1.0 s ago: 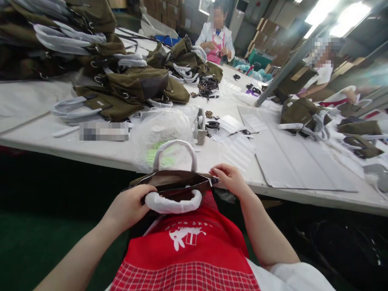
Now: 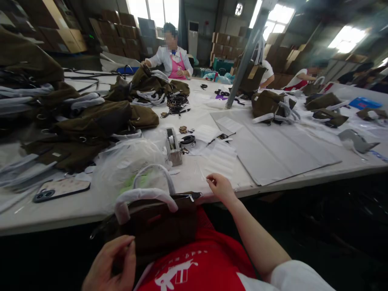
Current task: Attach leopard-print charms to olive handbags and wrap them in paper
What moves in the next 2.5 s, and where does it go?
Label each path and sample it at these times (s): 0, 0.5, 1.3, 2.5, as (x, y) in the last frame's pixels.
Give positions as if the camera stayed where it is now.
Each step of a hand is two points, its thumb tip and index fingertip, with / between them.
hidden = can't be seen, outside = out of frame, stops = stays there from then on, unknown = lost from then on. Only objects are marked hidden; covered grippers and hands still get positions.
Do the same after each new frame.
left hand: (134, 251)/(133, 240) (156, 242)/(160, 240) (164, 234)/(168, 233) (218, 202)/(216, 206)
right hand: (208, 181)/(206, 180) (189, 170)/(187, 171) (212, 169)/(213, 171) (206, 170)/(202, 164)

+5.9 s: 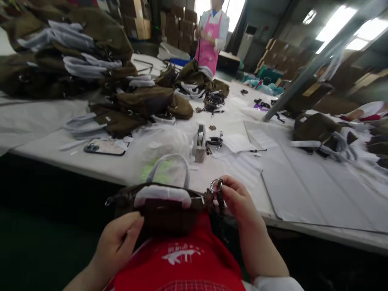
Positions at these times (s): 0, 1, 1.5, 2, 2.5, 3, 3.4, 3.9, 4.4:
leopard-print charm with ring and braided strap: (216, 196) (173, 239) (169, 236) (170, 234) (172, 234) (185, 230) (192, 229) (185, 216) (183, 213)
left hand: (140, 222)/(136, 243) (172, 236)/(168, 238) (168, 231)/(164, 237) (171, 234)/(170, 236) (173, 228)/(173, 228) (181, 214)/(180, 206) (191, 203)/(187, 202) (191, 189)/(183, 190) (189, 197)/(183, 200)
right hand: (220, 186)/(217, 186) (179, 235)/(180, 235) (178, 233)/(175, 229) (174, 233)/(168, 232) (176, 230)/(174, 234) (192, 223)/(191, 234) (198, 220)/(201, 231) (187, 211)/(186, 220) (182, 212)/(182, 213)

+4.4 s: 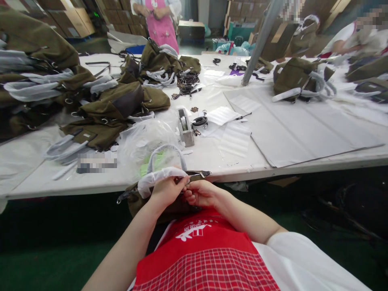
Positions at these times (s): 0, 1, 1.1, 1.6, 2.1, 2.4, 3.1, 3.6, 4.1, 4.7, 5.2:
leopard-print charm with ring and braided strap: (186, 190) (186, 189) (187, 189) (187, 186) (187, 195) (185, 199) (183, 196) (180, 194) (180, 194) (185, 195) (189, 192)
left hand: (187, 176)/(183, 180) (184, 182)/(182, 185) (184, 188)/(185, 190) (181, 182)/(174, 184) (178, 183)/(177, 182) (179, 197)/(191, 203) (191, 209)/(197, 214) (186, 207)/(192, 216) (182, 208)/(181, 223) (181, 190)/(185, 190) (189, 189)/(189, 188)
right hand: (185, 190)/(185, 190) (187, 188)/(186, 190) (187, 188)/(187, 190) (191, 182)/(190, 188) (198, 182)/(199, 179) (189, 199)/(188, 194) (185, 210)/(187, 214) (205, 181)/(206, 186) (215, 178)/(215, 174) (198, 193)/(197, 196) (195, 188)/(195, 192)

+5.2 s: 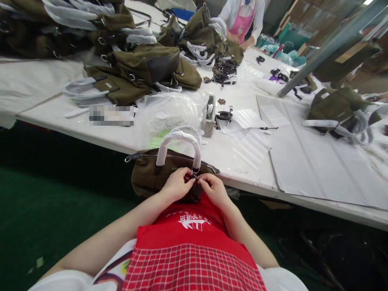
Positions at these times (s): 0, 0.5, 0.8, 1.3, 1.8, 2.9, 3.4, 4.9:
leopard-print charm with ring and braided strap: (195, 182) (196, 183) (195, 186) (194, 185) (191, 184) (185, 186) (184, 189) (190, 186)
left hand: (194, 179)/(194, 177) (193, 179)/(192, 176) (192, 181)/(192, 177) (189, 181)/(191, 177) (190, 180)/(191, 179) (186, 176)/(189, 179) (187, 176)/(188, 181) (185, 176)/(189, 170)
right hand: (201, 181)/(199, 184) (203, 179)/(199, 181) (202, 182)/(196, 182) (201, 182)/(195, 182) (198, 183)/(193, 184) (194, 185)/(191, 190) (192, 185)/(191, 191) (194, 175)/(193, 180)

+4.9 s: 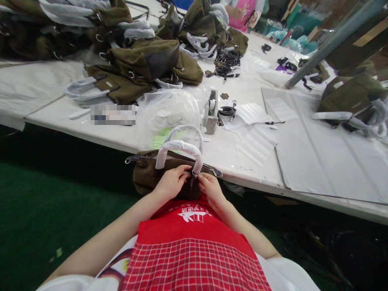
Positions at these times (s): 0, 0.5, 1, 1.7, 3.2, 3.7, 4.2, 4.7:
left hand: (188, 174)/(192, 169) (192, 174)/(196, 168) (190, 174)/(195, 167) (192, 177)/(196, 170) (196, 179)/(196, 182) stops
right hand: (197, 174)/(196, 179) (200, 174)/(199, 174) (194, 174)/(194, 175) (196, 173)/(195, 175) (200, 183)/(199, 178) stops

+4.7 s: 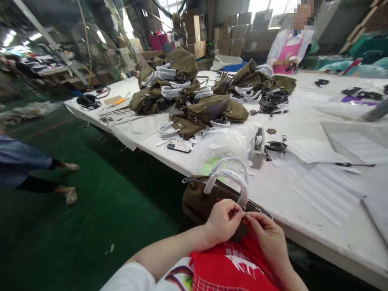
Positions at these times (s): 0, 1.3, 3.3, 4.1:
olive handbag with white-wrapped handles: (217, 206) (215, 206) hidden (232, 211)
leopard-print charm with ring and braided strap: (243, 222) (244, 212) stops
left hand: (244, 214)/(244, 218) (197, 190)/(191, 182) unknown
right hand: (249, 218)/(246, 217) (242, 215)/(247, 196) (313, 198)/(307, 196) (270, 185)/(258, 171)

